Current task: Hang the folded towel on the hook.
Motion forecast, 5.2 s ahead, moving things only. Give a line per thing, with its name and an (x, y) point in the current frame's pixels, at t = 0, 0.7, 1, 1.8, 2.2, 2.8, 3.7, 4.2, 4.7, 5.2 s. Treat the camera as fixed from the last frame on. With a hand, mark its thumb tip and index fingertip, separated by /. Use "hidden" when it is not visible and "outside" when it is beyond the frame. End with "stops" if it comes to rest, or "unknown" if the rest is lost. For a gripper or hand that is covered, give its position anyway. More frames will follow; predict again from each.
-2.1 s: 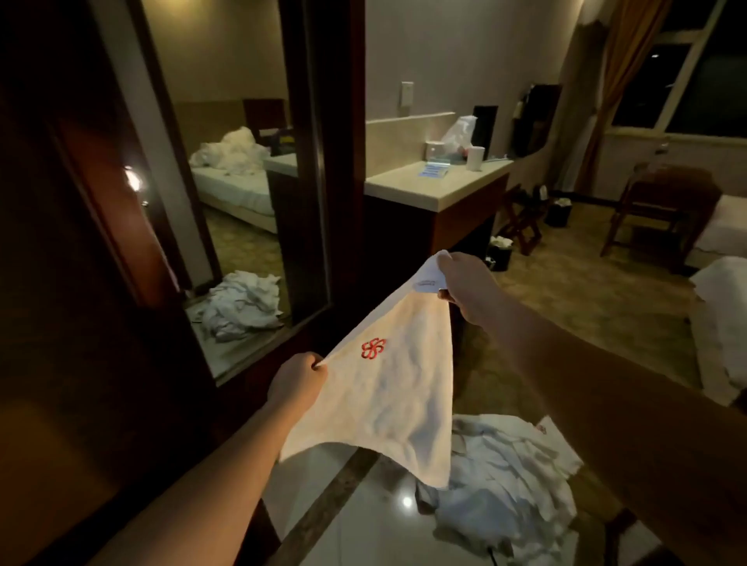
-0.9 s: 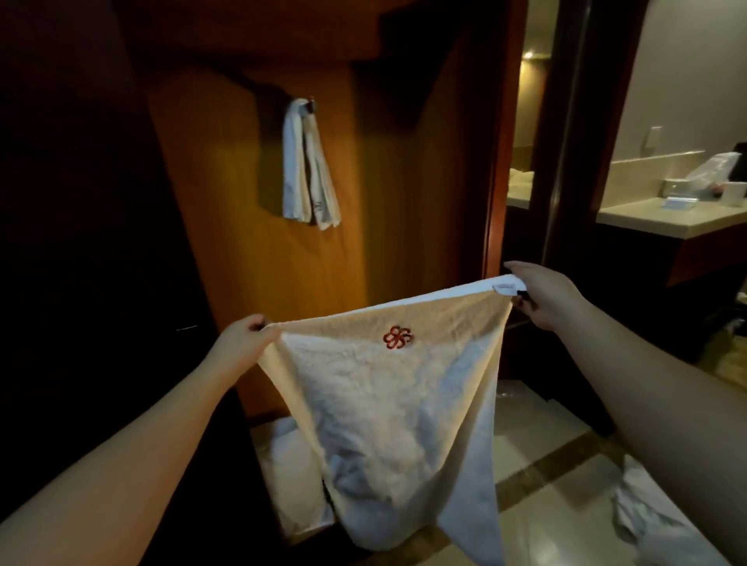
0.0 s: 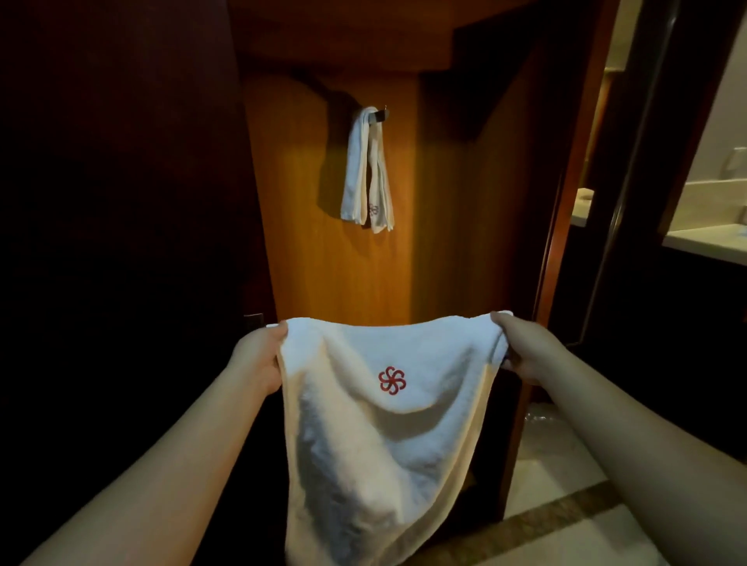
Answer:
white towel with red flower logo: (379, 438) (380, 494) (378, 489) (410, 422) (415, 430) (398, 411) (393, 403) (389, 394) (398, 392) (394, 413)
left hand: (289, 328)/(297, 333) (372, 349)/(388, 355) (348, 333)/(390, 340) (349, 372)/(342, 364) (335, 311)/(332, 276) (305, 268)/(316, 281) (318, 245)/(320, 254) (308, 261)/(327, 286) (332, 267)/(350, 278) (342, 285)/(364, 299)
right hand: (490, 317)/(483, 322) (384, 355)/(376, 339) (372, 374)/(383, 328) (439, 293)/(420, 291) (473, 283)/(457, 289) (472, 255)/(452, 263) (491, 240)/(469, 249) (485, 243)/(467, 250) (482, 244)/(465, 249) (467, 314)/(440, 311)

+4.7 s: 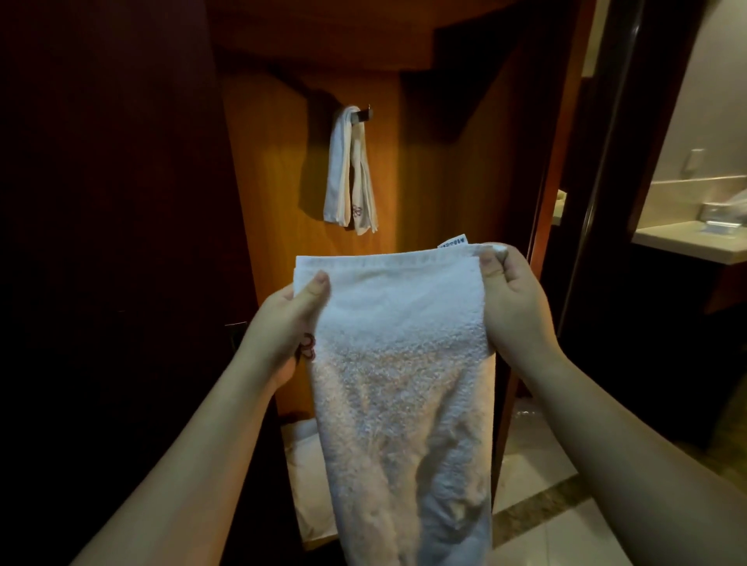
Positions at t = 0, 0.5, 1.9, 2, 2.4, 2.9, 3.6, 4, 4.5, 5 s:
white towel with red flower logo: (403, 403) (399, 425) (396, 490) (395, 494) (407, 427) (423, 421) (376, 415) (390, 399) (416, 415) (420, 429)
left hand: (330, 274)/(347, 285) (341, 292)/(363, 306) (401, 340)/(395, 302) (404, 344)/(404, 300) (391, 308)/(382, 292) (406, 294)/(416, 295) (361, 257)/(367, 261) (364, 235)/(368, 241) (373, 235)/(378, 242) (366, 279)/(364, 288)
right hand: (484, 247)/(466, 252) (470, 319)/(438, 316) (400, 317)/(380, 312) (399, 317)/(383, 317) (414, 261)/(390, 278) (454, 223)/(403, 245) (393, 404)/(409, 370) (431, 369)/(415, 377) (439, 434)/(407, 407) (461, 440)/(418, 435)

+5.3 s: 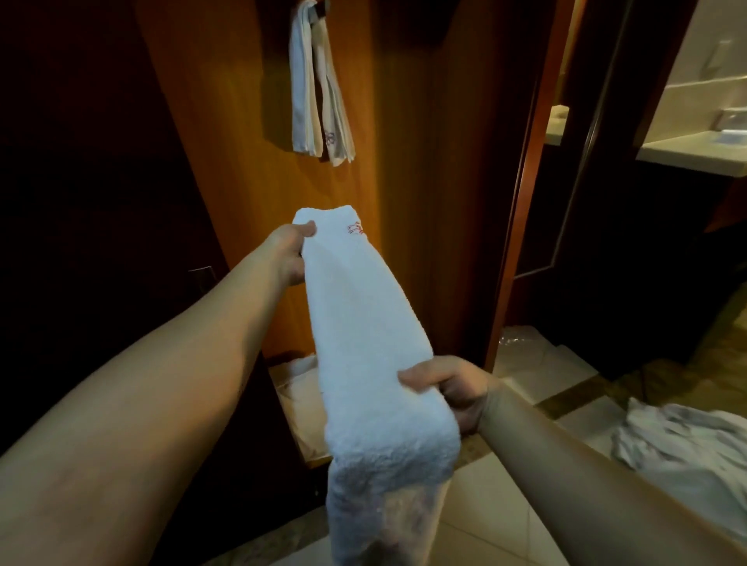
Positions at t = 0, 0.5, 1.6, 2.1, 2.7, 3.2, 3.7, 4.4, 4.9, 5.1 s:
white towel with red flower logo: (376, 391) (393, 315) (313, 69) (349, 38) (356, 61) (327, 4) outside (302, 18) (306, 64) (311, 87)
left hand: (325, 230)/(319, 238) (344, 299)/(377, 312) (275, 97)/(316, 124) unknown
right hand: (401, 391)/(359, 381) (413, 227)/(391, 235) outside/(297, 43) outside outside/(416, 24) outside outside (362, 30)/(353, 43) (334, 61)/(325, 82) (344, 89)/(343, 118)

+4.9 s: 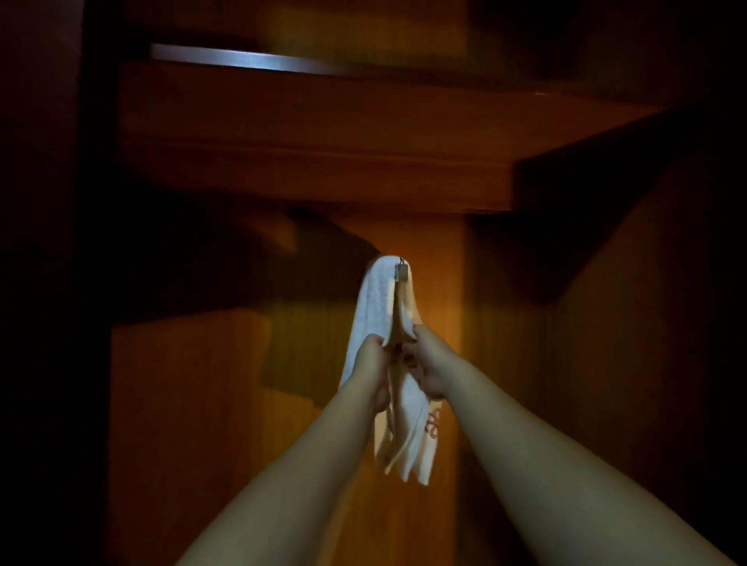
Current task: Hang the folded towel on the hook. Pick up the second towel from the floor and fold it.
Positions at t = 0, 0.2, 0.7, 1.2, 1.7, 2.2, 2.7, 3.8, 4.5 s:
white towel with red flower logo: (376, 315) (376, 341) (382, 374) stops
left hand: (384, 341)/(415, 350) (375, 383)/(401, 416) (358, 500)/(351, 505) outside unknown
right hand: (406, 326)/(390, 347) (415, 362)/(407, 404) (463, 487)/(475, 498) outside unknown

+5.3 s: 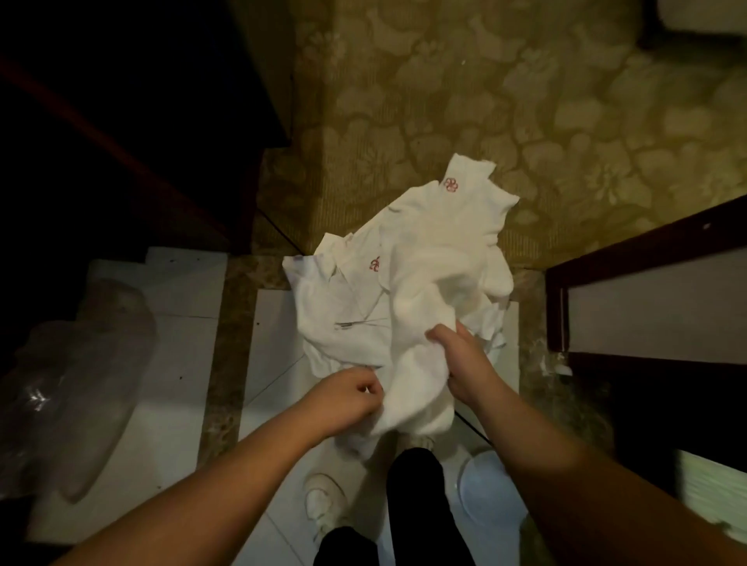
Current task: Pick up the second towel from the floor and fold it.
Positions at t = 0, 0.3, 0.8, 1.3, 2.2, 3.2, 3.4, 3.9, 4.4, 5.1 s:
white hand towel: (426, 327) (384, 364) (345, 462) outside hidden hidden hidden hidden hidden hidden
left hand: (375, 402)/(377, 404) (342, 334)/(322, 332) (149, 502)/(216, 489) unknown
right hand: (424, 334)/(428, 315) (403, 452)/(390, 383) outside unknown

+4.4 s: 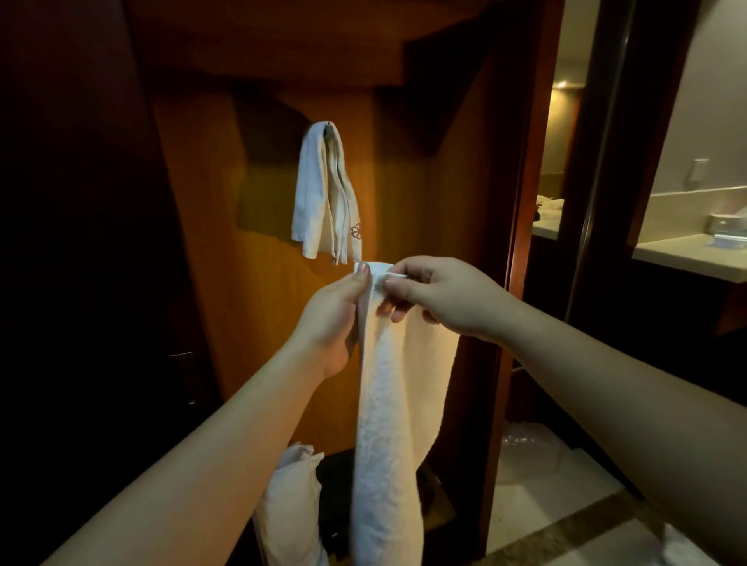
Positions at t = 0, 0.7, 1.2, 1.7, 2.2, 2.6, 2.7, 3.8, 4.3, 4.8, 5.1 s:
white hand towel: (397, 408) (372, 410) (357, 413) (374, 416) (378, 422) (363, 439) (359, 442) (367, 479) (366, 461) (364, 439) (384, 432)
left hand: (369, 263)/(396, 280) (360, 275)/(381, 286) (302, 271)/(323, 272) (310, 286)/(325, 286) (301, 281)/(319, 282) (302, 311)/(319, 312) (303, 319)/(318, 318) (318, 373)/(336, 370) unknown
right hand: (382, 277)/(379, 289) (358, 282)/(362, 287) (429, 300)/(429, 302) (441, 277)/(437, 292) (414, 282)/(413, 273) (414, 314)/(400, 319) (415, 319)/(398, 325) (407, 360)/(392, 366) unknown

